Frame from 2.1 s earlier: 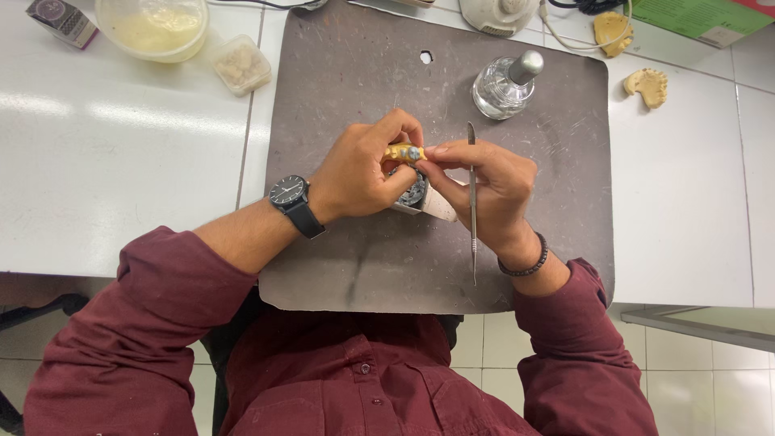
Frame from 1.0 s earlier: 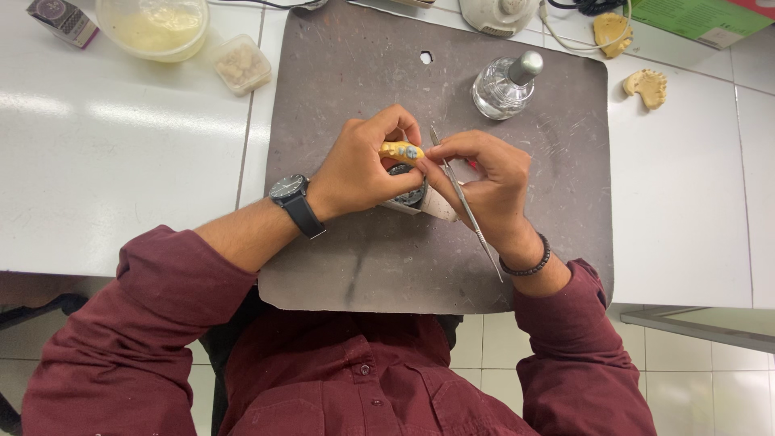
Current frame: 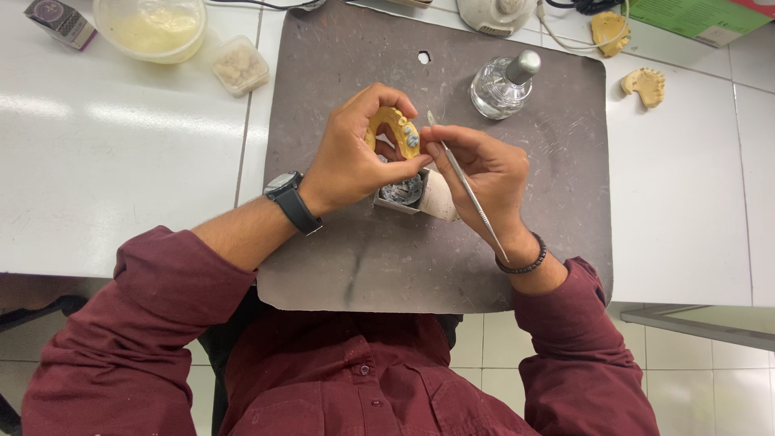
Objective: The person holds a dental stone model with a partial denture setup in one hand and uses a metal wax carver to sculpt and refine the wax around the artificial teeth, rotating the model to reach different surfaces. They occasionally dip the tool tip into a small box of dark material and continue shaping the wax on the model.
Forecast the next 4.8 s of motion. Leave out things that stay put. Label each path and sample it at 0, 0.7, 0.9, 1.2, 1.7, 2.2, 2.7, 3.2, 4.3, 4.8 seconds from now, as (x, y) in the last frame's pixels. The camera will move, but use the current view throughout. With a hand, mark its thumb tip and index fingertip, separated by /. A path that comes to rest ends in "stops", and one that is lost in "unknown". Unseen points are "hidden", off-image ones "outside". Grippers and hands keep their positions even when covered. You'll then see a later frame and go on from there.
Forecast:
yellow dental stone model with blue wax teeth: (394, 121) (399, 134) stops
metal wax carver: (467, 187) (490, 202) (489, 202) (489, 203) (491, 204) (490, 202) (487, 209) stops
left hand: (428, 159)/(414, 112) (416, 165)/(412, 127) (415, 165)/(412, 129) (415, 164)/(412, 129) (416, 167)/(413, 132) (427, 160)/(413, 125) (425, 162)/(412, 127) stops
right hand: (432, 146)/(432, 129) (429, 165)/(442, 164) (427, 166)/(441, 164) (426, 166)/(442, 163) (426, 168)/(441, 166) (433, 165)/(447, 162) (430, 170)/(444, 168) stops

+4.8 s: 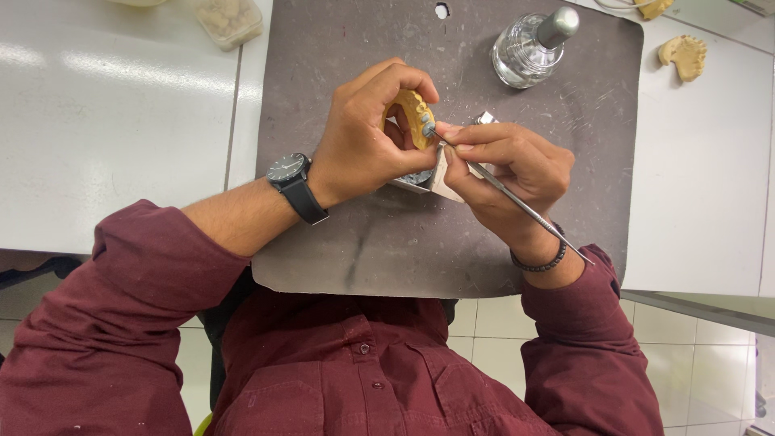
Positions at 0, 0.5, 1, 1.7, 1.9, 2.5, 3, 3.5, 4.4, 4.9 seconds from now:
metal wax carver: (512, 197) (516, 198) (516, 200) (511, 203) (514, 202) (512, 202) (537, 190) (523, 206) stops
left hand: (438, 143)/(430, 101) (438, 142)/(430, 103) (447, 139)/(431, 92) (446, 140)/(429, 95) (444, 140)/(427, 95) (443, 139)/(428, 96) (434, 158)/(435, 113) stops
right hand: (446, 151)/(464, 151) (450, 150)/(468, 151) (455, 147)/(474, 150) (452, 149)/(469, 155) (452, 148)/(470, 152) (450, 149)/(469, 153) (465, 153)/(487, 154) (447, 161)/(471, 163) (445, 160)/(470, 166) (449, 160)/(475, 162)

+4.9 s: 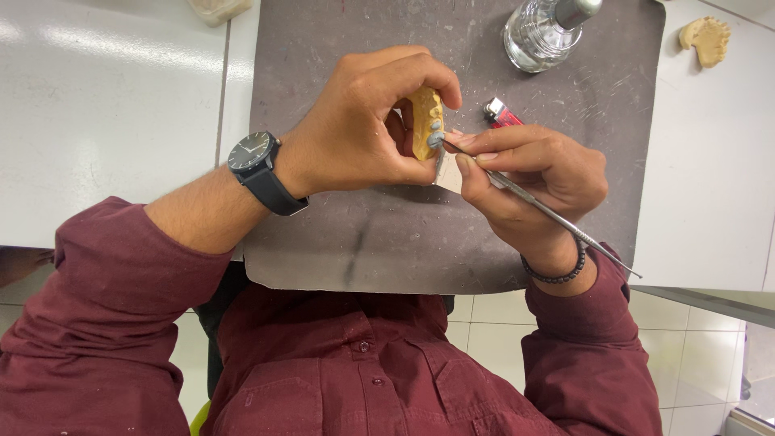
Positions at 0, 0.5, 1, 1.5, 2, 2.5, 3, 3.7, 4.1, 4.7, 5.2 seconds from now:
yellow dental stone model with blue wax teeth: (425, 115) (426, 107) (420, 100) (425, 83) (429, 92) (430, 96) (428, 96) stops
metal wax carver: (540, 207) (541, 207) (587, 201) (586, 174) (559, 165) (551, 188) (549, 190) (547, 189) (550, 191) (550, 193) (582, 186)
left hand: (438, 154)/(441, 107) (448, 141)/(443, 93) (461, 145)/(443, 90) (467, 132)/(445, 66) (465, 136)/(445, 77) (464, 138)/(447, 80) (462, 136)/(445, 80) (463, 138)/(447, 81) (462, 136)/(447, 82) (463, 138)/(448, 84) (463, 146)/(446, 91)
right hand: (459, 154)/(488, 157) (470, 149)/(500, 154) (532, 119)/(557, 120) (569, 101)/(543, 105) (494, 113)/(509, 110) (485, 126)/(508, 132) (483, 127)/(505, 135) (484, 128)/(506, 134) (485, 130)/(504, 136) (484, 131)/(506, 136) (536, 123)/(553, 125)

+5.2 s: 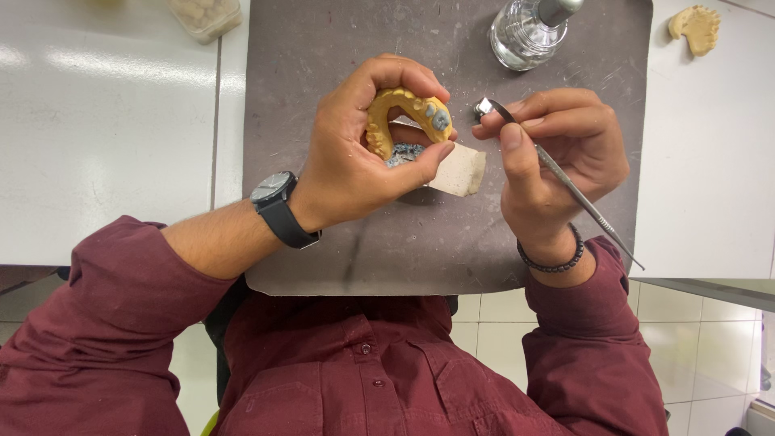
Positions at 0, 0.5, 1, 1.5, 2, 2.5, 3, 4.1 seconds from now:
metal wax carver: (566, 182) (514, 209) (555, 168) (547, 162) (528, 194) (532, 194) (524, 200) (523, 203)
left hand: (447, 148)/(426, 95) (448, 148)/(431, 101) (450, 152)/(423, 79) (435, 150)/(416, 100) (443, 136)/(420, 79) (445, 144)/(422, 86) (438, 141)/(418, 86) (438, 141)/(415, 94)
right hand: (517, 122)/(534, 123) (486, 185)/(466, 152) (489, 125)/(494, 114) (468, 136)/(481, 121) (454, 141)/(481, 147) (456, 142)/(484, 147) (449, 145)/(475, 153) (445, 148)/(474, 155)

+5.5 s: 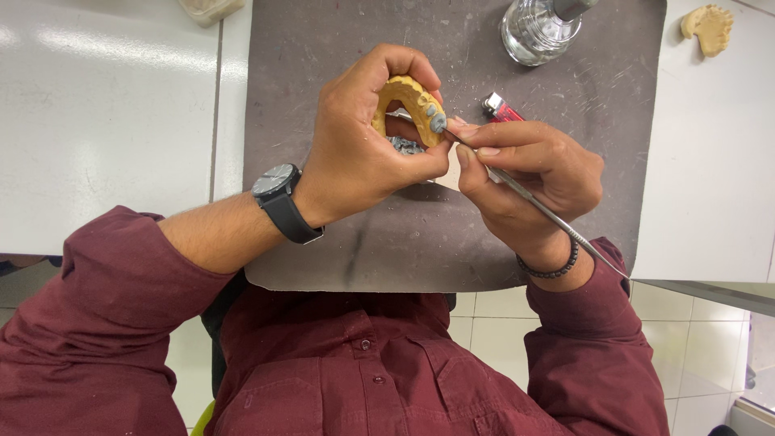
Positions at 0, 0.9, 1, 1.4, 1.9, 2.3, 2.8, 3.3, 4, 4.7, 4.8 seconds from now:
metal wax carver: (536, 203) (537, 203) (537, 205) (533, 210) (540, 205) (581, 175) (548, 194) (543, 197) stops
left hand: (451, 139)/(429, 88) (453, 139)/(431, 87) (454, 140)/(433, 81) (453, 139)/(435, 82) (455, 145)/(436, 82) (461, 150)/(442, 75) (460, 144)/(434, 84) stops
right hand: (462, 149)/(490, 157) (460, 146)/(489, 153) (459, 147)/(486, 153) (458, 144)/(491, 154) (474, 147)/(502, 148) (527, 113)/(556, 117) (483, 133)/(511, 141) (477, 133)/(503, 142) (477, 136)/(503, 145) stops

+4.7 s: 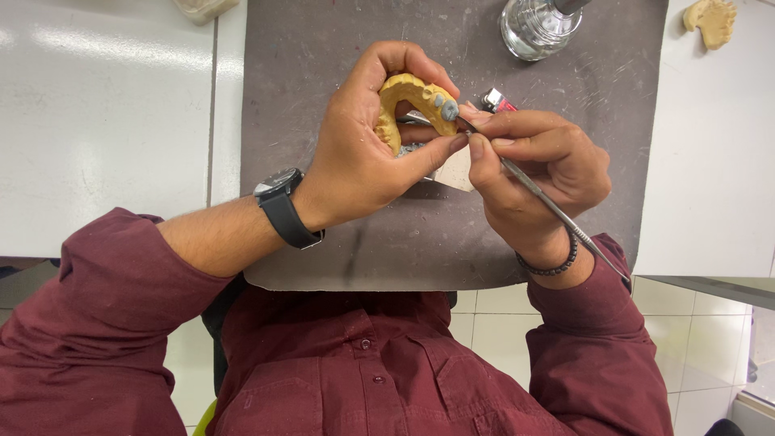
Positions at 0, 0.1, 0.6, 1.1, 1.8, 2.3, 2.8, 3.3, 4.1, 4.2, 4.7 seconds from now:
yellow dental stone model with blue wax teeth: (417, 92) (417, 92) (418, 92) (419, 97) (408, 119) stops
metal wax carver: (544, 197) (543, 199) (546, 200) (556, 198) (546, 209) (540, 211) stops
left hand: (457, 142)/(432, 81) (456, 142)/(431, 81) (455, 143)/(430, 82) (454, 154)/(439, 84) (426, 176)/(422, 127) (427, 176)/(422, 127) (426, 174)/(421, 127) stops
right hand: (475, 133)/(504, 144) (474, 134)/(502, 147) (476, 136)/(504, 147) (487, 135)/(520, 140) (454, 160)/(490, 160) stops

